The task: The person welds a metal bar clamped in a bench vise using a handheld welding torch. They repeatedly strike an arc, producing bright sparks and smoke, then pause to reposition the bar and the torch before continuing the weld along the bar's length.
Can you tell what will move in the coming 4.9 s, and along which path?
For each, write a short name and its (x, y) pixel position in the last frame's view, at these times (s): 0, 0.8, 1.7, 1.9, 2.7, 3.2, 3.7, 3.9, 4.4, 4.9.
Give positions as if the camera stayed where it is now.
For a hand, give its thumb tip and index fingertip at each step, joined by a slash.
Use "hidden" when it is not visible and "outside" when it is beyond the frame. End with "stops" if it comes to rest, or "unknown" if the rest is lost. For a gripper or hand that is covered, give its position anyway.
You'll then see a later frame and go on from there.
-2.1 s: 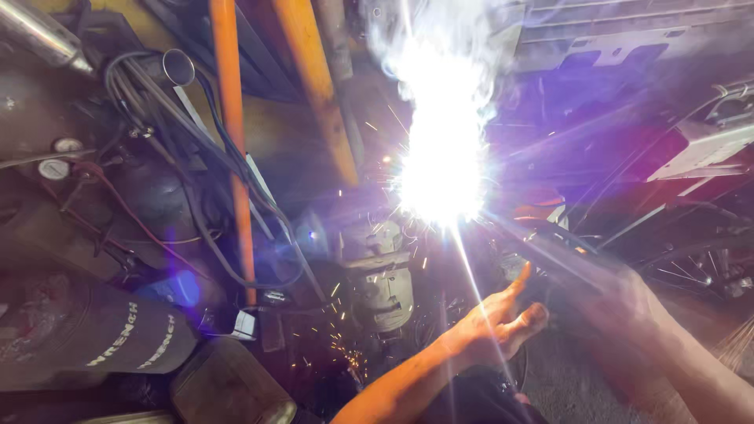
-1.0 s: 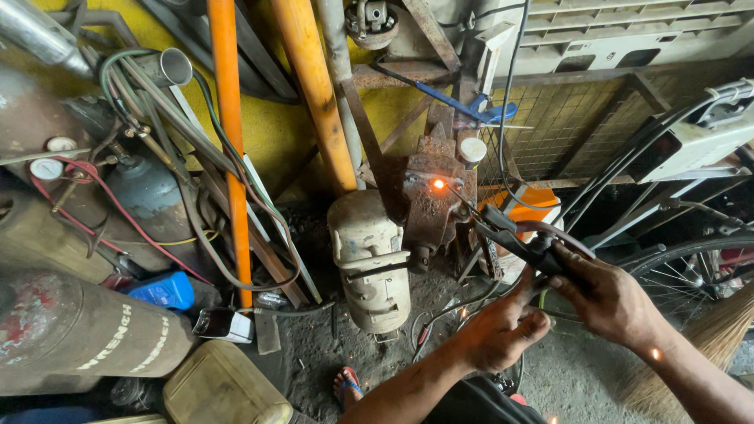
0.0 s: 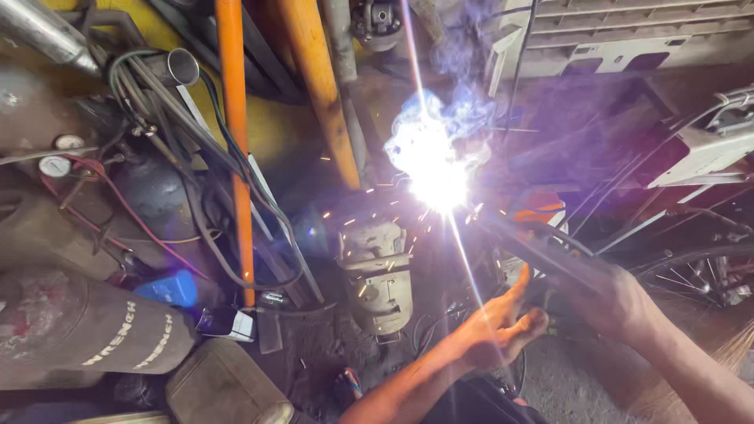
black welding electrode holder: (540, 247) (544, 245) (677, 312) (707, 336) (708, 370) (690, 350) (670, 336) (679, 337) (664, 341) (659, 347)
rusty vise handle bar: (382, 272) (382, 272) (382, 272) (382, 272) (382, 272) (390, 264) (393, 272) (388, 276) (395, 278) (445, 262)
left hand: (542, 316)/(527, 261) (547, 321)/(535, 260) (462, 360)/(460, 342) (410, 318)/(408, 304) (416, 289)/(418, 296) (361, 247)/(374, 257) (367, 256)/(375, 267) (298, 271)/(330, 260) (333, 267)/(358, 261) (405, 247)/(411, 259)
right hand: (565, 287)/(548, 256) (561, 283)/(558, 259) (664, 356)/(676, 336) (684, 379)/(692, 368) (685, 406)/(691, 395) (671, 385)/(676, 373) (659, 375)/(667, 356) (667, 377)/(672, 362) (658, 381)/(667, 359) (652, 384)/(657, 363)

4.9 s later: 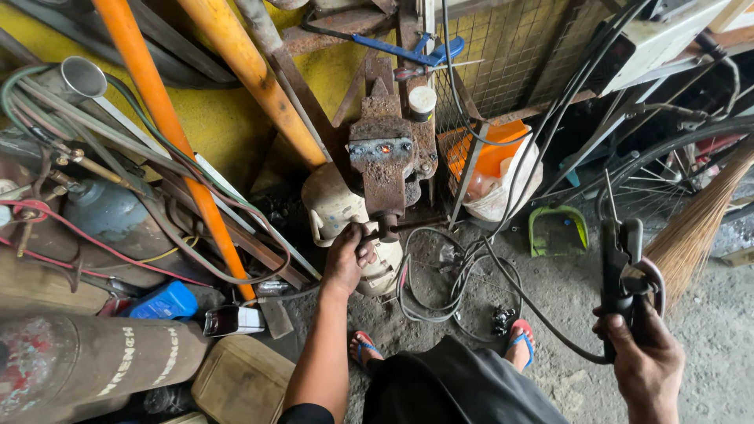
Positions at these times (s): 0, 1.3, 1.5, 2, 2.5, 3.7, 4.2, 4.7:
black welding electrode holder: (621, 278) (518, 283) (515, 285) (510, 282) (512, 280) (648, 305) hidden hidden
rusty vise handle bar: (404, 228) (423, 210) (423, 210) (424, 210) (422, 210) (402, 220) stops
left hand: (357, 225)/(366, 234) (374, 237)/(377, 243) (375, 238)/(379, 241) (376, 239)/(378, 238) (374, 239)/(377, 243) (409, 300)/(408, 310) (480, 291)/(471, 294) (475, 254)/(460, 256)
right hand: (615, 315)/(620, 293) (527, 322)/(535, 297) (526, 326)/(533, 301) (524, 322)/(527, 287) (525, 319)/(535, 298) (629, 329)/(634, 322) unknown

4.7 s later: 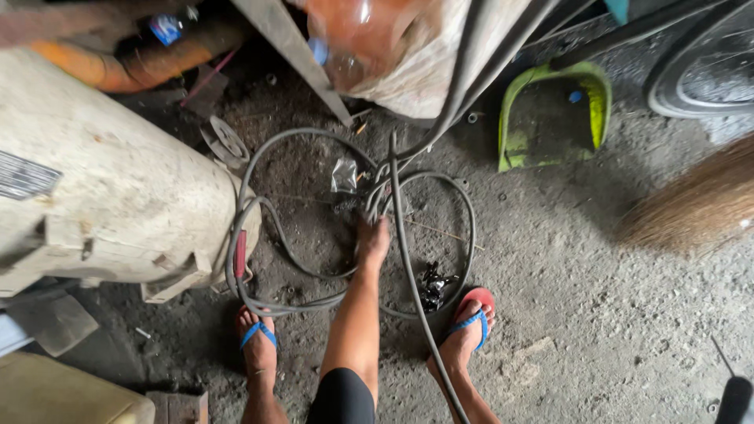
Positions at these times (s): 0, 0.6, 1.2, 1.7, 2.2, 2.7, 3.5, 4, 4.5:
black welding electrode holder: hidden (636, 304) (632, 342) outside hidden hidden hidden hidden hidden
metal ground clamp with cable: (359, 212) (375, 214) (331, 261) outside hidden hidden hidden hidden hidden
left hand: (386, 211)/(363, 206) (371, 209)/(368, 205) (326, 244)/(321, 241) outside unknown

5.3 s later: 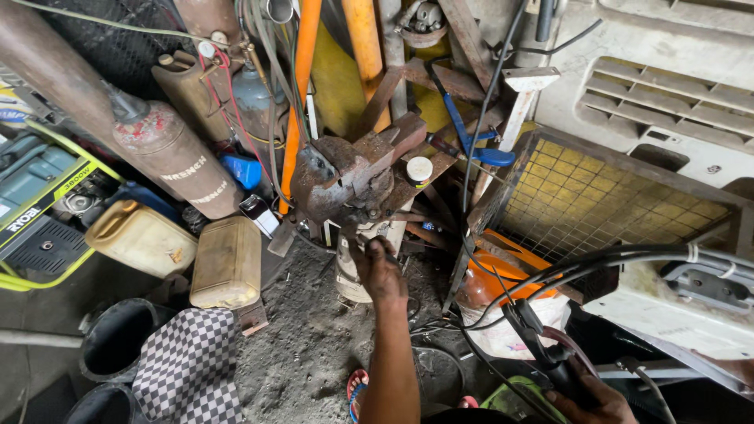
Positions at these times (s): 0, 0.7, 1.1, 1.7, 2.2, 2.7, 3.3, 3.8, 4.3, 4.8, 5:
black welding electrode holder: (548, 350) (545, 329) (555, 331) (487, 280) (491, 275) (482, 280) (479, 281) (488, 284) (501, 281) (496, 283) (502, 282)
metal ground clamp with cable: (357, 232) (368, 216) (358, 237) (342, 214) (337, 233) (358, 199) (368, 236) (368, 224) (316, 218) (332, 223) (339, 214)
left hand: (374, 242)/(348, 226) (387, 226)/(358, 212) (376, 250)/(351, 235) (343, 206)/(351, 205) (339, 245)/(343, 238) (368, 198)/(369, 197) (376, 253)/(363, 238) (376, 243)/(360, 235) (325, 217)/(337, 230) (346, 223)/(344, 232) (347, 216)/(336, 223)
right hand: (552, 394)/(569, 362) (547, 372)/(562, 346) (558, 375)/(572, 342) (494, 320)/(502, 306) (491, 317)/(499, 310) (479, 322)/(489, 300) (477, 322)/(489, 313) (487, 326)/(502, 302) (497, 321)/(511, 298) (492, 326)/(506, 292) (497, 323)/(508, 303)

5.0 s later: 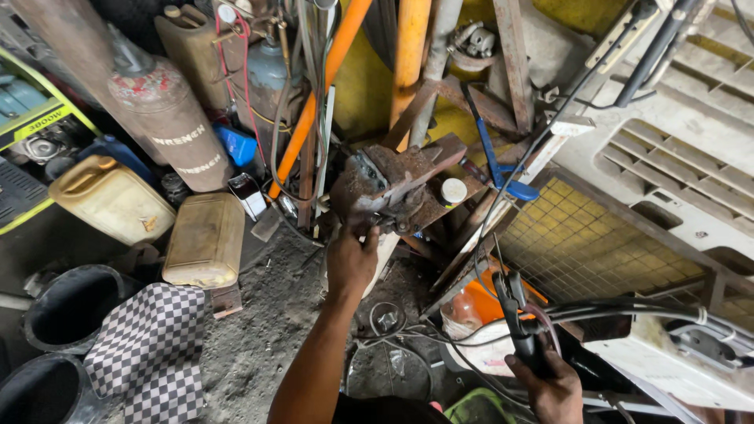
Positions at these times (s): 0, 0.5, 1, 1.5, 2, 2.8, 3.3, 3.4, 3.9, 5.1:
black welding electrode holder: (518, 320) (522, 323) (517, 332) (512, 325) (499, 322) (451, 317) (424, 308) (400, 306) (350, 291) (345, 293)
metal ground clamp with cable: (365, 224) (388, 238) (382, 226) (370, 241) (361, 240) (239, 206) (245, 86) (251, 80) (309, 63) (346, 107)
left hand: (375, 228)/(359, 232) (396, 252)/(374, 248) (388, 226)/(380, 232) (357, 249)/(355, 261) (364, 260)/(354, 266) (255, 222)/(259, 230) (270, 140)/(279, 145) (281, 137)/(291, 141) (353, 111)/(354, 113) (371, 137)/(373, 141)
right hand: (510, 361)/(522, 342) (515, 363)/(527, 341) (512, 373)/(527, 347) (506, 369)/(518, 346) (494, 364)/(504, 347) (433, 360)/(457, 341) (384, 329)/(413, 329) (360, 320)/(388, 324) (310, 294)/(336, 306) (304, 291)/(333, 314)

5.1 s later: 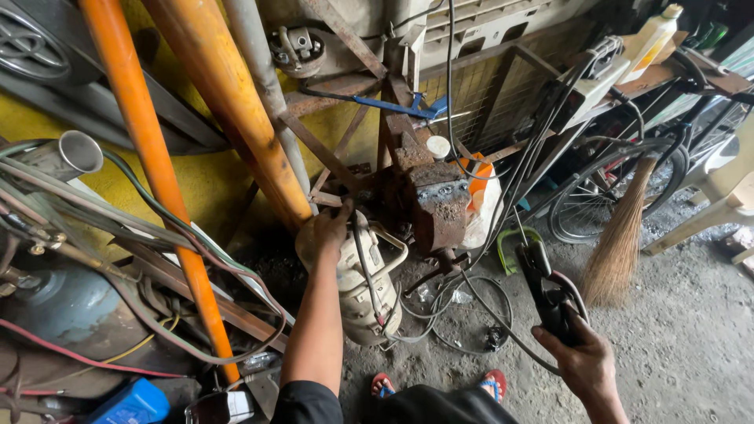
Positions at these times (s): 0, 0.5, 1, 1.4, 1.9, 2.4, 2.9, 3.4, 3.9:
black welding electrode holder: (545, 292) (535, 299) (536, 322) (535, 304) (557, 303) (543, 311) (543, 307) (535, 306) (536, 305)
metal ground clamp with cable: (351, 203) (366, 187) stops
rusty vise handle bar: (431, 276) (431, 276) (431, 276) (423, 265) (460, 235) (474, 240) (480, 242) stops
left hand: (349, 202)/(341, 205) (345, 320)/(344, 328) (357, 353)/(358, 363) (381, 283)/(385, 284) (398, 249)/(387, 240) (423, 273)/(405, 255) (429, 279)/(405, 259) (427, 280)/(406, 260) (426, 278)/(412, 259)
right hand: (538, 334)/(559, 312) (534, 336)/(546, 316) (559, 352)/(545, 315) (558, 335)/(543, 298) (563, 337)/(572, 324) (551, 345)/(563, 326) (552, 340)/(561, 321) stops

